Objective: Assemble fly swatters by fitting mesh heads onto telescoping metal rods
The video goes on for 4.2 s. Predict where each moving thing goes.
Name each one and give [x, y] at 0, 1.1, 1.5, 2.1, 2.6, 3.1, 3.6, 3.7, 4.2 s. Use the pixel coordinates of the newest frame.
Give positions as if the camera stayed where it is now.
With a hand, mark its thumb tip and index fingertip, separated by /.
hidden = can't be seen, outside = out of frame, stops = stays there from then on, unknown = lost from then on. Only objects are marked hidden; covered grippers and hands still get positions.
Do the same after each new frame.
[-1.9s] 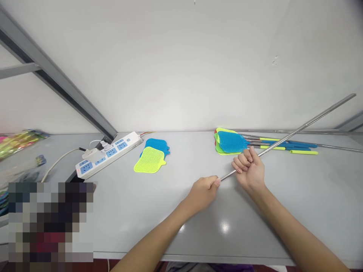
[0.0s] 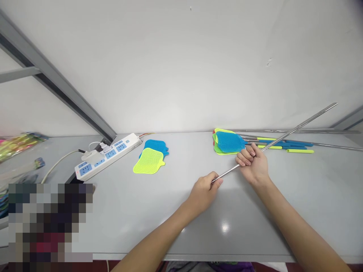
telescoping metal rod: [268, 147] [264, 152] [266, 155] [268, 157] [269, 158] [271, 156] [281, 155] [281, 153] [275, 145]
right hand: [251, 143]/[255, 156] [246, 150]/[249, 160] [250, 152]/[248, 164] [248, 155]/[244, 167] unknown

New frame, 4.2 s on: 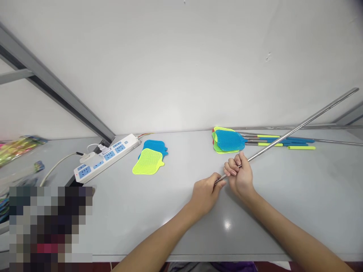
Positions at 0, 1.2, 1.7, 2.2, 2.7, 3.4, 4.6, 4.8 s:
telescoping metal rod: [275, 143] [278, 155] [256, 150] [263, 147] [261, 151] [259, 152] stops
left hand: [223, 181]/[222, 183] [220, 181]/[218, 192] [222, 181]/[218, 190] [222, 180]/[221, 190] [221, 180]/[221, 190] [222, 181]/[221, 190] [220, 180]/[224, 184] [219, 178]/[222, 184]
right hand: [243, 152]/[240, 165] [246, 158]/[241, 171] [238, 152]/[237, 164] [238, 153]/[241, 163] [245, 151]/[247, 160] [243, 152]/[246, 161] [244, 151]/[242, 159] [243, 152]/[242, 156]

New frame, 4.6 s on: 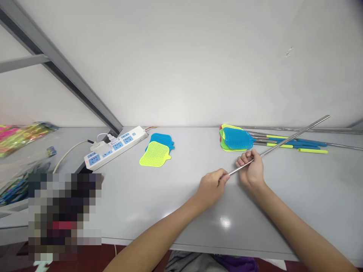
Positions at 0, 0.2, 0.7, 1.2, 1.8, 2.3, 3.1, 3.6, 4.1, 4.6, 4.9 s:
telescoping metal rod: [270, 150] [269, 153] [267, 156] [264, 158] [259, 158] [247, 159] [240, 158] [235, 160] [236, 161] [236, 164] [236, 164]
left hand: [227, 176]/[230, 181] [226, 174]/[228, 181] [225, 174]/[227, 179] [225, 170]/[226, 176] [210, 157]/[214, 165] [202, 155]/[212, 162] [204, 156]/[214, 161] [204, 154]/[213, 163] [213, 161]/[214, 174] [215, 165]/[211, 176] [214, 165]/[209, 175]
right hand: [253, 149]/[250, 158] [251, 150]/[250, 155] [261, 150]/[262, 154] [263, 150]/[265, 154] [266, 147]/[269, 152] [255, 147]/[258, 153] [260, 141]/[257, 148] [258, 144]/[259, 153] [258, 145]/[261, 155] [256, 148]/[259, 159] [254, 148]/[257, 160]

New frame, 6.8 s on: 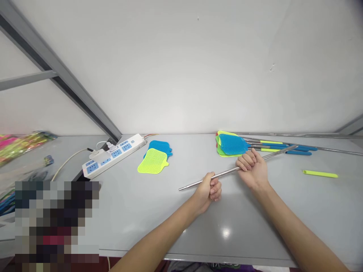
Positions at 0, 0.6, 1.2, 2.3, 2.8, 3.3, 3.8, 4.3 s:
telescoping metal rod: [238, 168] [234, 170] [239, 165] [232, 168] [229, 170] stops
left hand: [216, 174]/[211, 185] [216, 171]/[217, 188] [231, 188]/[229, 197] [211, 174]/[210, 181] [217, 175]/[209, 183] stops
right hand: [252, 150]/[255, 162] [249, 150]/[255, 161] [251, 149]/[255, 159] [242, 153]/[246, 162] [237, 155]/[240, 164] stops

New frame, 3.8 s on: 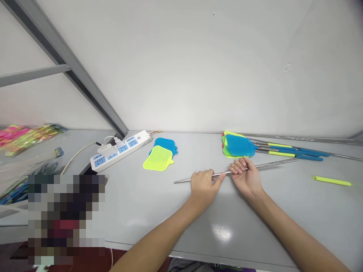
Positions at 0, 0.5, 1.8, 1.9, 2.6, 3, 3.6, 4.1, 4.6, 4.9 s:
telescoping metal rod: [235, 171] [235, 171] [231, 176] [231, 176] [232, 179] [232, 176] [232, 173] [237, 170] [239, 169] [240, 169]
left hand: [223, 174]/[214, 181] [222, 175]/[214, 181] [221, 177]/[215, 176] [221, 177]/[215, 173] [220, 179]/[221, 170] [221, 177]/[222, 173] [222, 177]/[223, 177] [219, 174]/[213, 177] [223, 173]/[209, 178] [221, 171]/[209, 178]
right hand: [244, 157]/[247, 167] [244, 157]/[246, 167] [241, 161]/[243, 171] [241, 161]/[242, 172] [238, 164]/[240, 174] [239, 161]/[241, 170] [241, 157]/[242, 166] [244, 157]/[247, 164] [246, 159]/[249, 166] [246, 158]/[250, 165]

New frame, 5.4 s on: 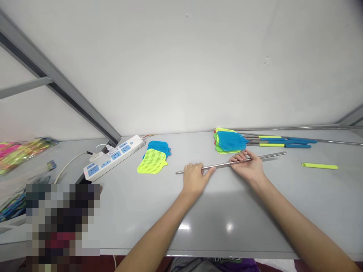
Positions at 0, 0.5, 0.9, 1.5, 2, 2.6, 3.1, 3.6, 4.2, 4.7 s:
telescoping metal rod: [231, 163] [231, 166] [232, 168] [234, 169] [239, 168] [236, 170] [237, 171] [235, 171] [233, 169] [233, 169]
right hand: [244, 151]/[247, 156] [244, 154]/[247, 160] [244, 156]/[248, 166] [243, 156]/[246, 167] [245, 156]/[247, 168] [242, 158]/[245, 170] [241, 159]/[244, 171] [240, 159]/[243, 170] [239, 157]/[243, 167] [239, 157]/[242, 166]

